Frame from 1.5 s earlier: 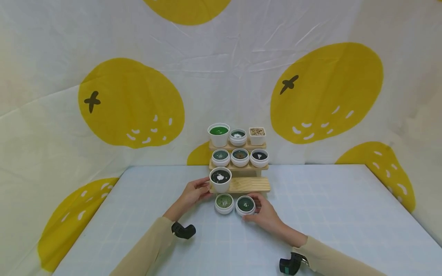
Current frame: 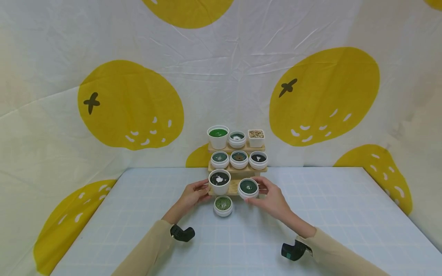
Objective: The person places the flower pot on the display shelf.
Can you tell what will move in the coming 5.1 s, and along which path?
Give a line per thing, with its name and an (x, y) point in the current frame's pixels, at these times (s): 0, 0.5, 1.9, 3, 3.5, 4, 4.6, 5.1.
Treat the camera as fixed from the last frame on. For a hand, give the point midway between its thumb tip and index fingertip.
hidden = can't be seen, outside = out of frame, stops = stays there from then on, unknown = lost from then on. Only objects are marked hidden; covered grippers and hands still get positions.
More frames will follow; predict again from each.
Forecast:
small white pot with dark green filling: (249, 189) (245, 183) (241, 181) stops
right hand: (247, 190) (244, 185) (242, 183) (245, 188) (239, 202) (235, 208) (227, 208) (226, 210)

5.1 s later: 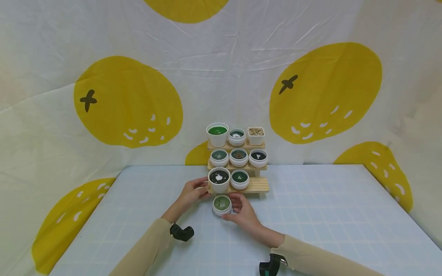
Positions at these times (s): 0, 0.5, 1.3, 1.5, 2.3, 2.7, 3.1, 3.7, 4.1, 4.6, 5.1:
small white pot with light green filling: (222, 205) (222, 205) (220, 207) (220, 207) (222, 213) (226, 216) (235, 212) (253, 205) (262, 198) (267, 189) (265, 186)
right hand: (225, 208) (223, 209) (221, 210) (220, 210) (223, 215) (225, 218) (234, 215) (253, 208) (262, 200) (268, 191) (266, 188)

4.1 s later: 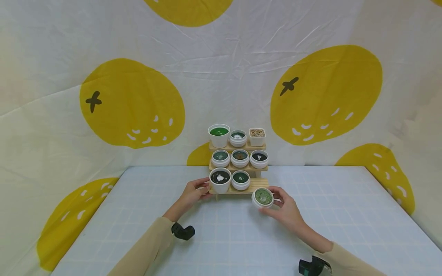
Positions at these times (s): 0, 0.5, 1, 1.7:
small white pot with light green filling: (262, 199) (268, 189) (266, 186) (264, 182)
right hand: (263, 200) (269, 191) (266, 188) (265, 183)

